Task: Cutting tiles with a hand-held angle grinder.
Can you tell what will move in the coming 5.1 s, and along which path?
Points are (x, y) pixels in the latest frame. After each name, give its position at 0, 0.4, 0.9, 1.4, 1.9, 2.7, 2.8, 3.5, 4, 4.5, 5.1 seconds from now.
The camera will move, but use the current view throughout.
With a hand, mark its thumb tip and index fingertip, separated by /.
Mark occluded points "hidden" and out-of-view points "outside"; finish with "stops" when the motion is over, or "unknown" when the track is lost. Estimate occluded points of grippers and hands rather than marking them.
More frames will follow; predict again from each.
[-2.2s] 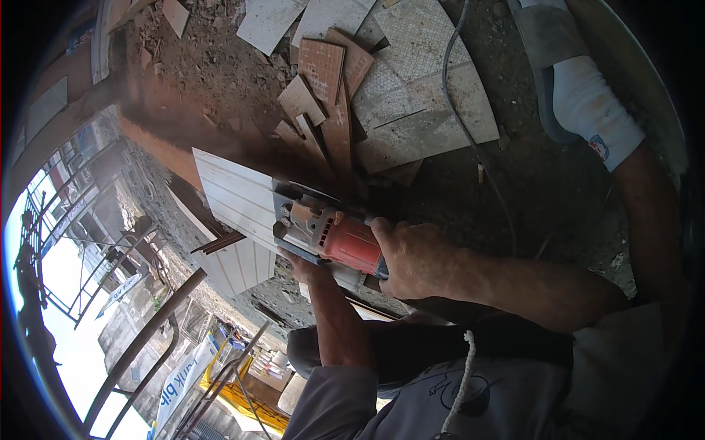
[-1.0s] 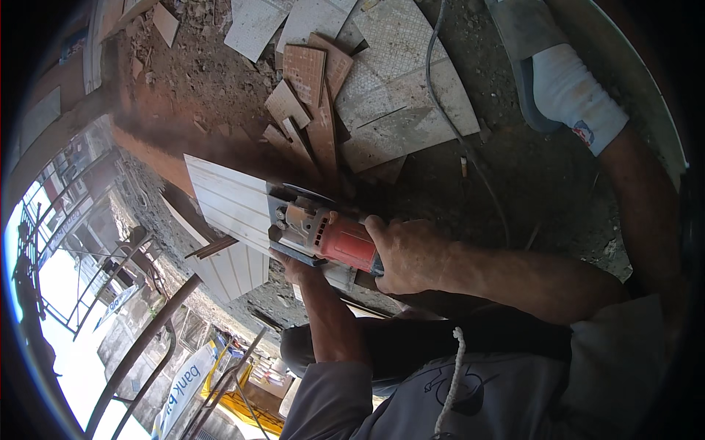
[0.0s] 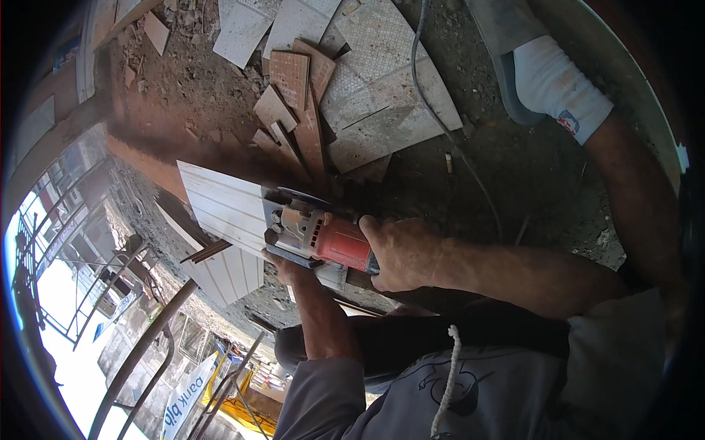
red angle grinder with guide plate: (323, 234) (312, 242) (314, 239) (317, 240) (321, 243) (327, 245) (331, 243) (336, 246) stops
left hand: (263, 245)/(271, 243) (271, 245)/(264, 258) (275, 258)/(295, 257) (274, 260)/(295, 258) (272, 262)/(294, 256) (273, 258)/(291, 257) (273, 258)/(295, 256) (314, 249)/(290, 243) (321, 246)/(289, 241) (322, 247)/(283, 241) (312, 243)/(284, 245)
right hand: (375, 283)/(371, 232) (375, 283)/(371, 235) (377, 277)/(372, 233) (379, 282)/(372, 234) (382, 282)/(376, 236) (386, 287)/(380, 238) (390, 285)/(383, 236) (395, 289)/(389, 239) (395, 289)/(387, 238) (395, 289)/(389, 239) (400, 287)/(392, 241)

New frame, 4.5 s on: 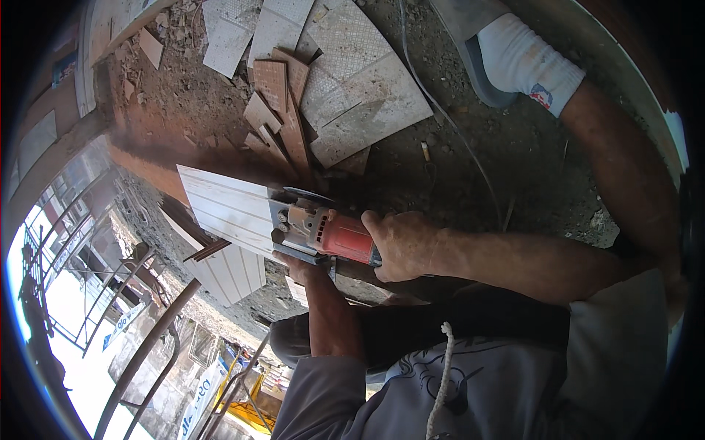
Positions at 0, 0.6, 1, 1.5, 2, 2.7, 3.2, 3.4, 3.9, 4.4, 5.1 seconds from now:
red angle grinder with guide plate: (327, 231) (331, 231) (341, 228) (336, 230) (328, 232) (358, 220) (383, 200) (360, 194) (305, 195) (278, 233) (289, 220)
white striped tile: (249, 220) (252, 217) (261, 215) (255, 215) (240, 218) (253, 206) (255, 199) (258, 202) (260, 197) (258, 214) (226, 342)
left hand: (323, 237)/(286, 232) (313, 233)/(288, 236) (302, 233)/(292, 233) (322, 233)/(295, 233) (294, 238)/(279, 250) (278, 246)/(311, 253) (281, 240)/(307, 250) (280, 237)/(302, 246) (259, 239)/(286, 233) (248, 256)/(272, 251) (208, 364)/(225, 359)
right hand: (384, 271)/(378, 223) (389, 269)/(382, 225) (390, 269)/(386, 226) (393, 270)/(387, 224) (395, 271)/(389, 222) (412, 263)/(409, 207) (430, 254)/(432, 197) (417, 268)/(425, 200) (380, 284)/(387, 207) (369, 310)/(361, 230) (353, 271)/(359, 215)

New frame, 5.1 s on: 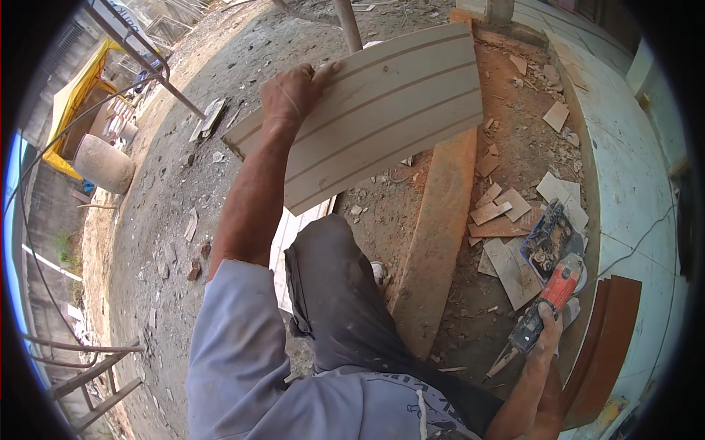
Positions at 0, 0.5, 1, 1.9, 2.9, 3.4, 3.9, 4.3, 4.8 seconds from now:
red angle grinder with guide plate: (561, 279) (544, 265) (527, 250) (518, 261) (512, 268) (515, 272) (515, 275) (509, 280) (509, 278)
white striped tile: (363, 112) (291, 225) (298, 244) (302, 249) (299, 246) (299, 243) (300, 241) (295, 241) (293, 242)
left hand: (339, 70)/(313, 90) (236, 215)/(236, 236) (248, 235)/(248, 253) (257, 244)/(257, 261) (326, 271)/(302, 254) (319, 273)/(301, 255) (318, 272)/(303, 256) (315, 273)/(304, 258) (312, 297)/(299, 278)
right hand: (546, 304)/(544, 299) (532, 294)/(531, 289) (517, 281)/(517, 277) (505, 290)/(509, 287) (503, 295)/(503, 295) (503, 299)/(505, 296) (501, 302)/(502, 300) stops

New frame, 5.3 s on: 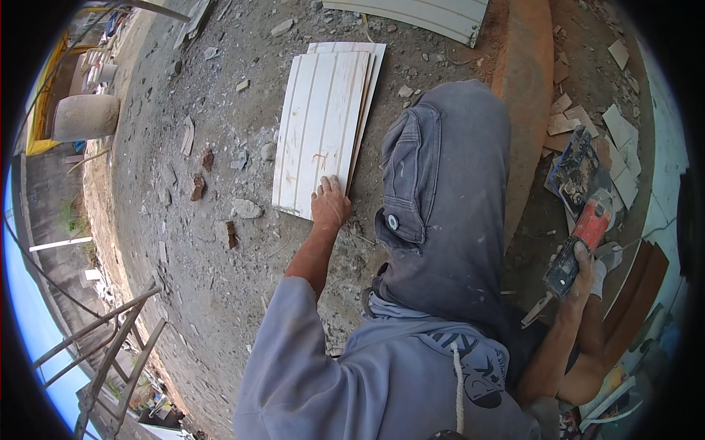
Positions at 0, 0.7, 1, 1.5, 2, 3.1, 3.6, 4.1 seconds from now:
red angle grinder with guide plate: (592, 218) (602, 213) (609, 199) (607, 200) (601, 196) (607, 190) (609, 193) (629, 210)
white striped tile: (318, 132) (317, 127) (319, 98) stops
white striped tile: (419, 13) (419, 13) (419, 13) (419, 13) outside outside (384, 11) (379, 8)
left hand: (345, 199)/(333, 176) (342, 189)/(333, 177) (355, 109)/(344, 110) outside outside outside outside outside
right hand: (581, 244)/(575, 241) (581, 247)/(579, 237) (588, 238)/(584, 223) (586, 236)/(584, 227) (581, 218)/(579, 217) (593, 222)/(589, 219) (595, 225)/(592, 222) (610, 240)/(608, 229)

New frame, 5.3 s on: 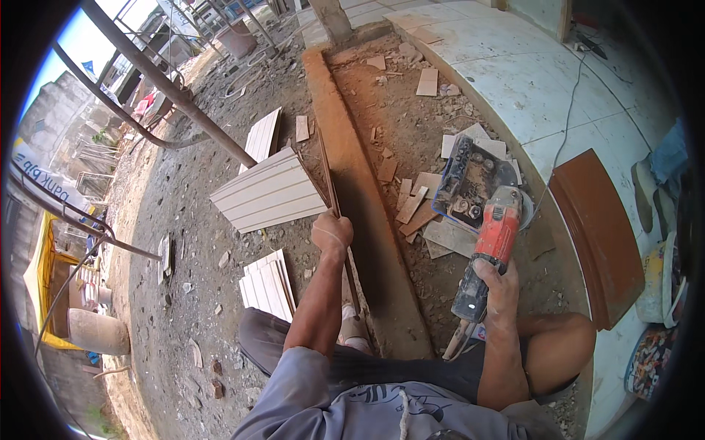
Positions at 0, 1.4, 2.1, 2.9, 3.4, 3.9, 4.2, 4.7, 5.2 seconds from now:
red angle grinder with guide plate: (498, 222) (453, 208) (403, 152) (386, 140) (385, 139) (384, 139) (380, 139) (375, 131) (376, 132)
white striped tile: (339, 225) (377, 227) (377, 228) (374, 231) (374, 232) (371, 236) (360, 237) (332, 238) (332, 240)
left hand: (341, 218)/(338, 217) (355, 246)/(346, 256) (358, 239)/(343, 252) (356, 240)/(340, 250) (354, 239)/(334, 248) (352, 236)/(334, 249) (350, 236)/(332, 249) (339, 236)/(330, 249) (341, 235)/(331, 248)
right hand: (482, 261)/(485, 252) (442, 252)/(456, 240) (401, 181)/(417, 172) (386, 162)/(401, 157) (382, 164)/(399, 157) (379, 167)/(398, 161) (375, 167)/(395, 165) (370, 160)/(383, 158) (371, 160)/(384, 158)

